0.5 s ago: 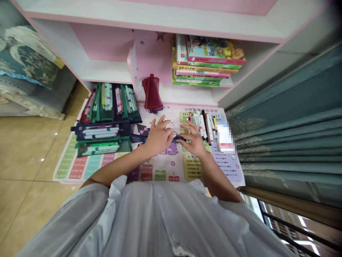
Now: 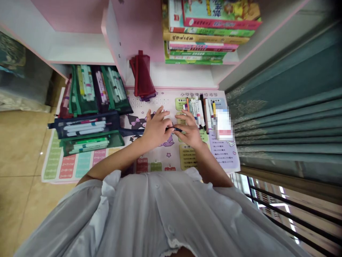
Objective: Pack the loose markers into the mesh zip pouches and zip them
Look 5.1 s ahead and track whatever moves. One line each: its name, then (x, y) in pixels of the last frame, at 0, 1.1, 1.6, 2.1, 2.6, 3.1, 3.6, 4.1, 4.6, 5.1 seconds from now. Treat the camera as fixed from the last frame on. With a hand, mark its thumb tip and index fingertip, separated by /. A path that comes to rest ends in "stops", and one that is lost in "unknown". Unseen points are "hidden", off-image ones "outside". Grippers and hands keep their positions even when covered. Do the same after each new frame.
navy mesh zip pouch: (150, 131) (150, 132) (150, 132) (153, 131) (153, 131) stops
left hand: (171, 128)/(170, 130) (167, 129)/(168, 133) (167, 129)/(168, 133) (164, 129)/(165, 132) (162, 129)/(163, 132) (159, 129)/(159, 133) (156, 129)/(156, 133) (152, 129)/(152, 134) (148, 130)/(147, 133) (142, 129)/(142, 133)
right hand: (172, 131)/(172, 129) (171, 132)/(173, 131) (171, 132)/(173, 130) (175, 131)/(177, 129) stops

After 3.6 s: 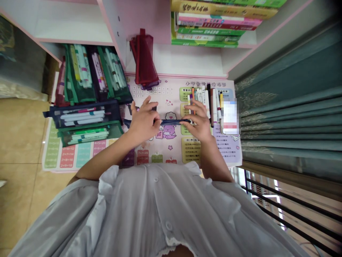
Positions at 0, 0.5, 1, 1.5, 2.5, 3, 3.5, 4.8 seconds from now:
left hand: (158, 121)/(158, 125) (154, 121)/(154, 125) (149, 121)/(148, 124) (143, 121)/(143, 125) (138, 122)/(135, 126) (133, 121)/(130, 125) (131, 120)/(128, 124) (124, 120)/(122, 124)

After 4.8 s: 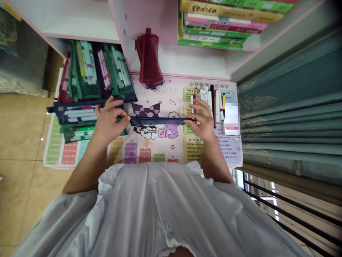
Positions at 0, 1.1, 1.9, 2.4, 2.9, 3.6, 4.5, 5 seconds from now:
navy mesh zip pouch: (161, 121) (159, 121) (156, 123) stops
left hand: (128, 118)/(126, 121) (146, 122)/(144, 123) (153, 120)/(151, 126) (154, 121)/(150, 129) stops
right hand: (183, 121)/(186, 119) (182, 120)/(181, 120) (160, 120)/(165, 121) (185, 105)/(186, 109) (187, 109)/(189, 108) (162, 120)/(164, 125) (195, 105)/(199, 105) (191, 107)/(191, 111)

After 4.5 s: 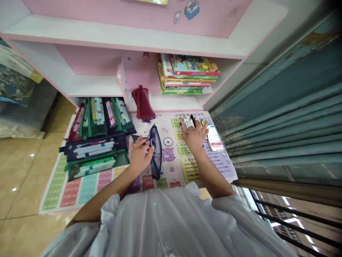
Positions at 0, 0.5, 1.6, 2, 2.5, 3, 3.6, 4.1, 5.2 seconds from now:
white marker: hidden (182, 130) (156, 145) hidden hidden hidden hidden hidden hidden
purple-capped marker: hidden hidden hidden (168, 132) (167, 134) (153, 144) stops
orange pen: (183, 128) (183, 128) (183, 128) (183, 128) (183, 128) (183, 128) (183, 128) (177, 130) (155, 151)
right hand: (184, 131)/(187, 131) (181, 133)/(182, 136) (158, 141)/(159, 144) (166, 136)/(169, 135) (166, 139)/(166, 143) (152, 147)/(155, 151) (169, 133)/(169, 136) (176, 134)/(178, 134) (157, 151)/(158, 153)

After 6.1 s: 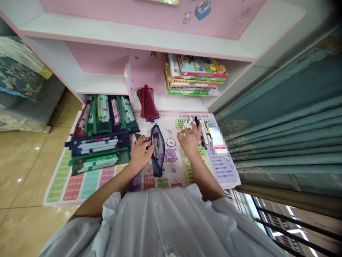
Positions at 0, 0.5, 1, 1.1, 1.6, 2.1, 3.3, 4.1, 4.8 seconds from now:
slim white marker: hidden (184, 133) (174, 139) (170, 142) (157, 145) (156, 148) hidden hidden hidden
white marker: hidden hidden hidden hidden hidden hidden (187, 131) (177, 135) (156, 146)
right hand: (179, 133)/(179, 134) (184, 136)/(185, 138) (174, 139)/(175, 142) (170, 140)/(171, 143) (155, 144)/(157, 146) (174, 134)/(175, 135) (190, 138)/(188, 139) (176, 136)/(178, 139) (157, 149)/(159, 152)

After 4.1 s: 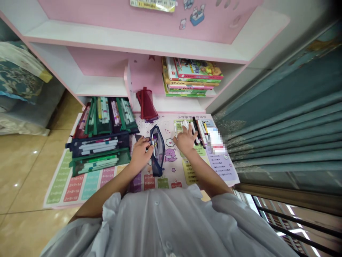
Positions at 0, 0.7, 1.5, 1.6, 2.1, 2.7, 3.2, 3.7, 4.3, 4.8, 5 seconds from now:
white marker: (176, 136) (156, 146) (155, 148) (155, 148) (155, 148) hidden hidden hidden hidden hidden hidden
white marker with blue markings: hidden hidden hidden hidden (183, 131) (156, 147) (157, 147) (157, 147) (157, 147) hidden hidden
thick white marker: hidden hidden hidden hidden hidden hidden hidden (176, 134) (164, 138) (156, 144) (156, 145)
right hand: (176, 137)/(177, 139) (156, 149)/(159, 152) (184, 134)/(186, 133) (186, 134)/(189, 134) (183, 135)/(184, 137) (155, 146)/(158, 148) (170, 135)/(173, 136) (175, 137)/(176, 137) (166, 145)/(167, 149) (156, 150)/(158, 152) (157, 147)/(159, 150)

